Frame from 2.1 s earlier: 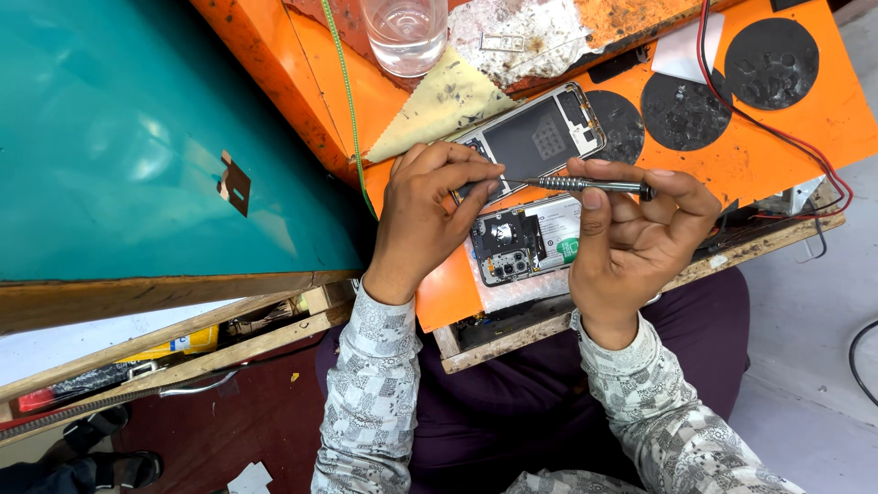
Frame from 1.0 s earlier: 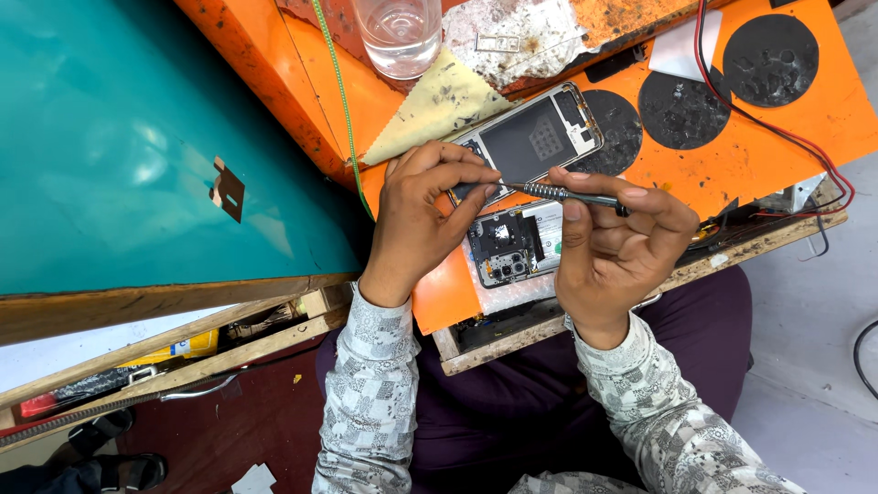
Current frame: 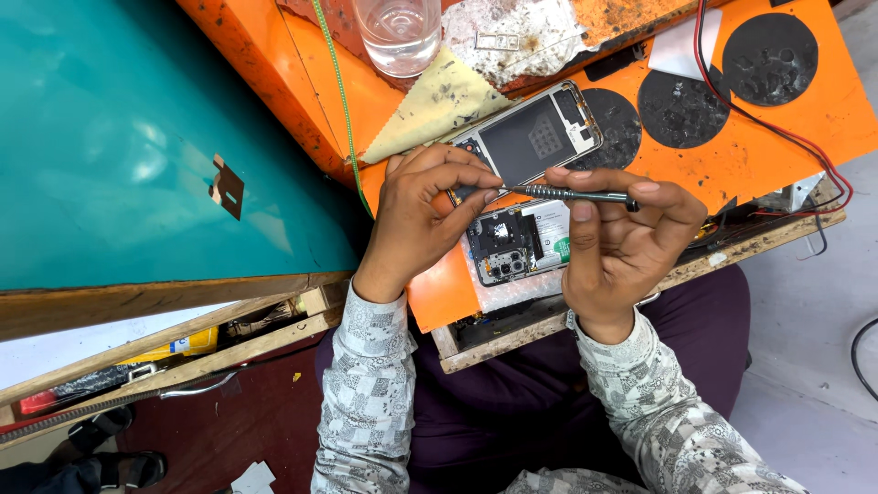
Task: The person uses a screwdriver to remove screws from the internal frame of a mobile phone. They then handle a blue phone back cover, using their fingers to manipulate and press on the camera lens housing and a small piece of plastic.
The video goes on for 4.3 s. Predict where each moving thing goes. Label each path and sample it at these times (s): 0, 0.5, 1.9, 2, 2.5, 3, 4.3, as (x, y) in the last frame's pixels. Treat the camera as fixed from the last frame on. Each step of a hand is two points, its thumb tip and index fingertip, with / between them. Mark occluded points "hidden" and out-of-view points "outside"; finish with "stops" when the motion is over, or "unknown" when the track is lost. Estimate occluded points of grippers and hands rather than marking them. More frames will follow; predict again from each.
silver precision screwdriver: (573, 195) (539, 220) (490, 202) (491, 203) (491, 208) (511, 188) (595, 180)
left hand: (494, 198)/(494, 185) (449, 210)/(476, 138) (471, 255)/(509, 151) (496, 268)/(508, 145) (506, 273)/(507, 141) (503, 259)/(504, 137) (497, 205)/(495, 190)
right hand: (583, 202)/(635, 194) (541, 225)/(587, 202) (486, 214)/(501, 187) (471, 208)/(503, 186) (470, 215)/(493, 193) (508, 192)/(534, 150) (600, 181)/(670, 161)

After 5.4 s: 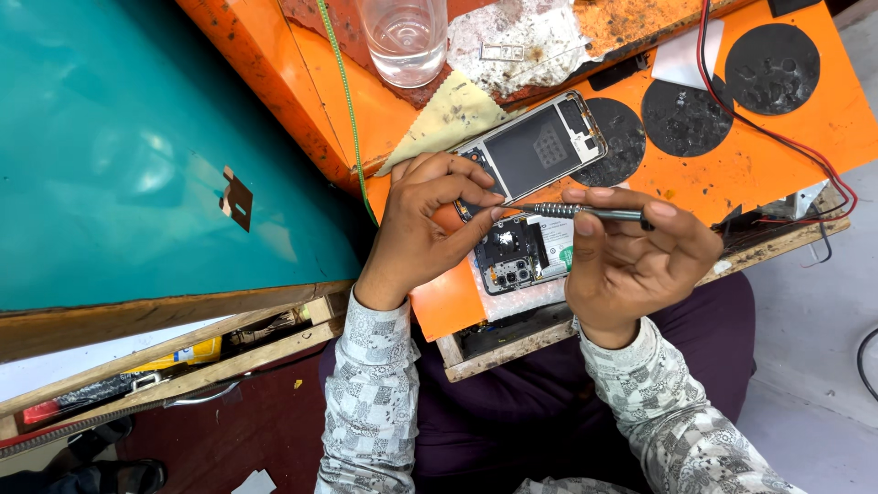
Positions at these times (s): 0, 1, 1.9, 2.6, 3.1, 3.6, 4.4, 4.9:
silver precision screwdriver: (580, 211) (567, 219) (518, 289) (525, 291) (517, 295) (512, 300) (516, 310) (535, 325)
left hand: (497, 217)/(491, 206) (491, 222)/(489, 193) (481, 204)/(486, 182) (493, 233)/(498, 187) (494, 234)/(502, 188) (493, 237)/(504, 189) (493, 234)/(502, 190) (492, 237)/(496, 177)
right hand: (588, 215)/(656, 210) (574, 226)/(636, 214) (515, 287)/(534, 273) (521, 304)/(534, 281) (509, 313)/(525, 290) (487, 315)/(510, 298) (506, 308)/(518, 293) (499, 331)/(501, 294)

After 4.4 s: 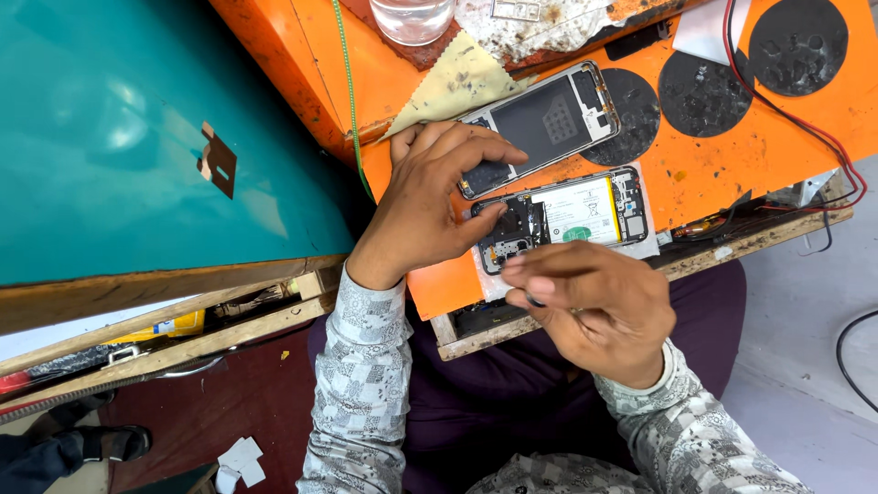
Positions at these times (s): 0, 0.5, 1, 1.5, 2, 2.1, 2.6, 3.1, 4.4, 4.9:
silver precision screwdriver: (531, 295) (550, 311) (595, 181) (617, 180) (635, 182) (634, 182) (630, 182) (607, 188) (514, 215) (619, 248)
left hand: (505, 211)/(518, 163) (503, 215)/(514, 148) (481, 204)/(507, 129) (508, 208)/(517, 162) (509, 197)/(506, 177) (512, 199)/(506, 180) (516, 206)/(507, 188) (519, 211)/(508, 196) (419, 154)/(483, 100) (419, 153)/(478, 86)
right hand: (519, 291)/(536, 277) (508, 315)/(515, 277) (563, 195)/(584, 183) (584, 188)/(611, 177) (603, 185)/(625, 185) (600, 186)/(625, 186) (594, 187)/(622, 183) (568, 197)/(670, 139) (496, 230)/(512, 191) (490, 242)/(507, 219)

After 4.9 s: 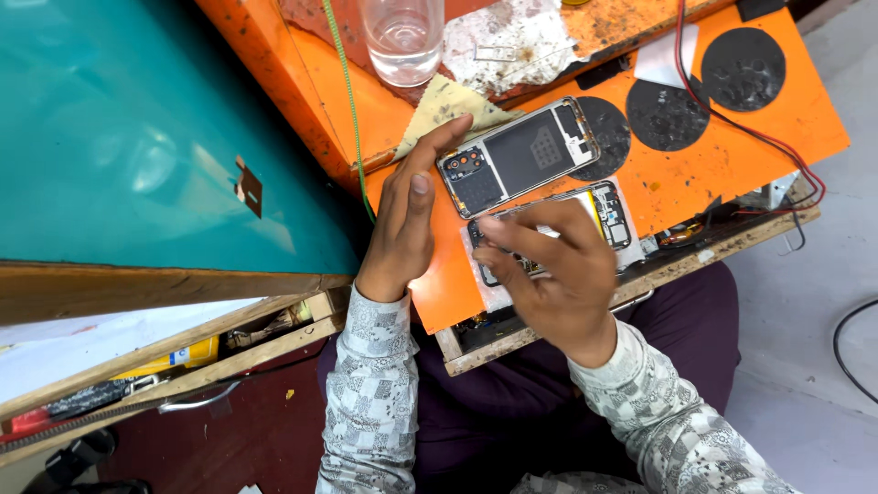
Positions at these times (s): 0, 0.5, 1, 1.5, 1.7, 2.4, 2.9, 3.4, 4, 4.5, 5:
silver precision screwdriver: (548, 208) (600, 207) (651, 205) outside outside stops
blue phone back cover: (519, 156) (519, 156) (519, 156) (504, 163) (499, 156) (481, 108) (485, 124) (487, 138) (477, 116) (485, 124) (483, 123)
left hand: (415, 174)/(462, 119) (431, 171)/(470, 123) (466, 213)/(493, 162) (471, 242)/(467, 229) (473, 236)/(465, 223) (467, 151)/(465, 128) (453, 152)/(453, 150) (461, 158)/(461, 154) (476, 162)/(457, 143) (448, 151)/(438, 131) (408, 141)/(413, 133)
right hand: (482, 250)/(495, 226) (482, 257)/(489, 230) (587, 196)/(613, 175) outside (526, 169)/(513, 105) (526, 102)/(497, 104) (528, 96)/(504, 122) (525, 104)/(486, 136) (511, 160)/(473, 99) (513, 167)/(477, 100) (498, 149)/(474, 115)

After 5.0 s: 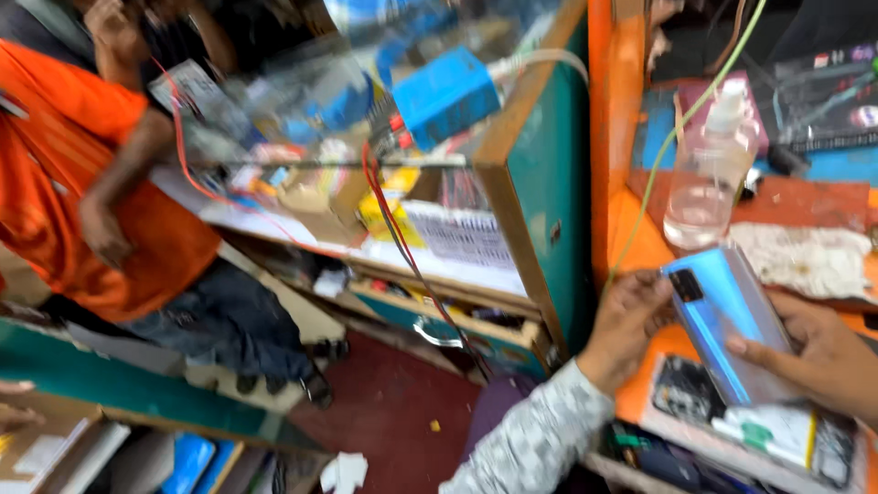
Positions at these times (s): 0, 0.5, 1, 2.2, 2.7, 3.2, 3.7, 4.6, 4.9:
blue phone back cover: (733, 325) (739, 321) (737, 324) (731, 330) (733, 319) (674, 303) (663, 309) (696, 355) (710, 349)
left hand: (662, 286)/(668, 285) (672, 288)/(679, 285) (668, 286)/(673, 287) (657, 292)/(660, 269) (723, 339)/(694, 267) (634, 288)/(690, 292) (629, 289)/(697, 296) (660, 344)/(725, 363) (656, 332)/(725, 355)
right hand: (734, 347)/(728, 316) (729, 343)/(728, 311) (744, 337)/(730, 301) (755, 333)/(727, 306) (744, 339)/(727, 296) outside outside (797, 437)/(818, 412) (806, 427)/(822, 404)

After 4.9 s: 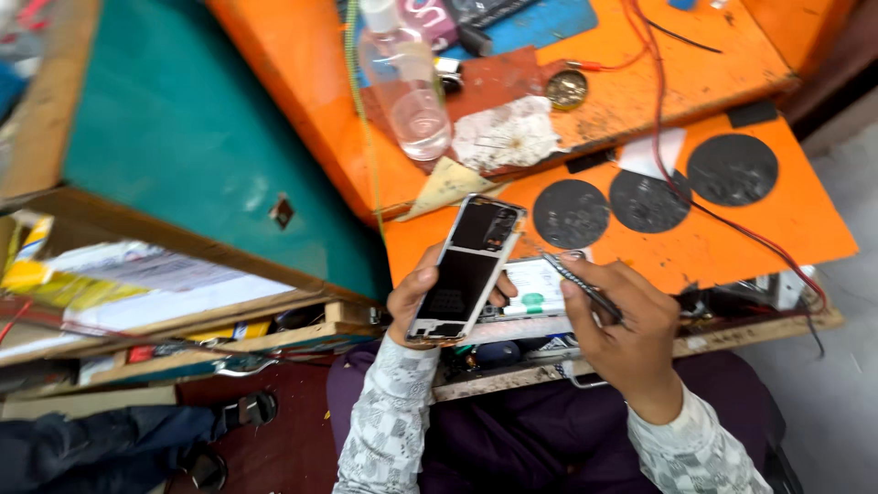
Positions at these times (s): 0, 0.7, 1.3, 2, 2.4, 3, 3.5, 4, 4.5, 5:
blue phone back cover: (466, 269) (485, 279) (490, 276) (486, 273) (485, 267) (481, 265) (480, 265) (509, 249) (500, 277) (487, 274)
black tweezers: (582, 285) (575, 279) (566, 269) (570, 263) (576, 255) (577, 253) (578, 252) (586, 243) (577, 257) (578, 260)
left hand: (428, 271)/(499, 250) (468, 283)/(519, 234) (477, 280)/(516, 230) (474, 270)/(513, 232) (468, 260)/(513, 238) (463, 259)/(511, 239) (475, 266)/(503, 212) (530, 287)/(492, 196) (510, 304)/(508, 214) (462, 275)/(511, 234)
right hand: (569, 283)/(571, 258) (563, 277)/(564, 250) (558, 275)/(559, 248) (559, 267)/(559, 245) (560, 259)/(559, 237) (561, 256)/(565, 235) (565, 254)/(568, 232) (575, 246)/(575, 222) (560, 257)/(564, 232) (560, 261)/(564, 237)

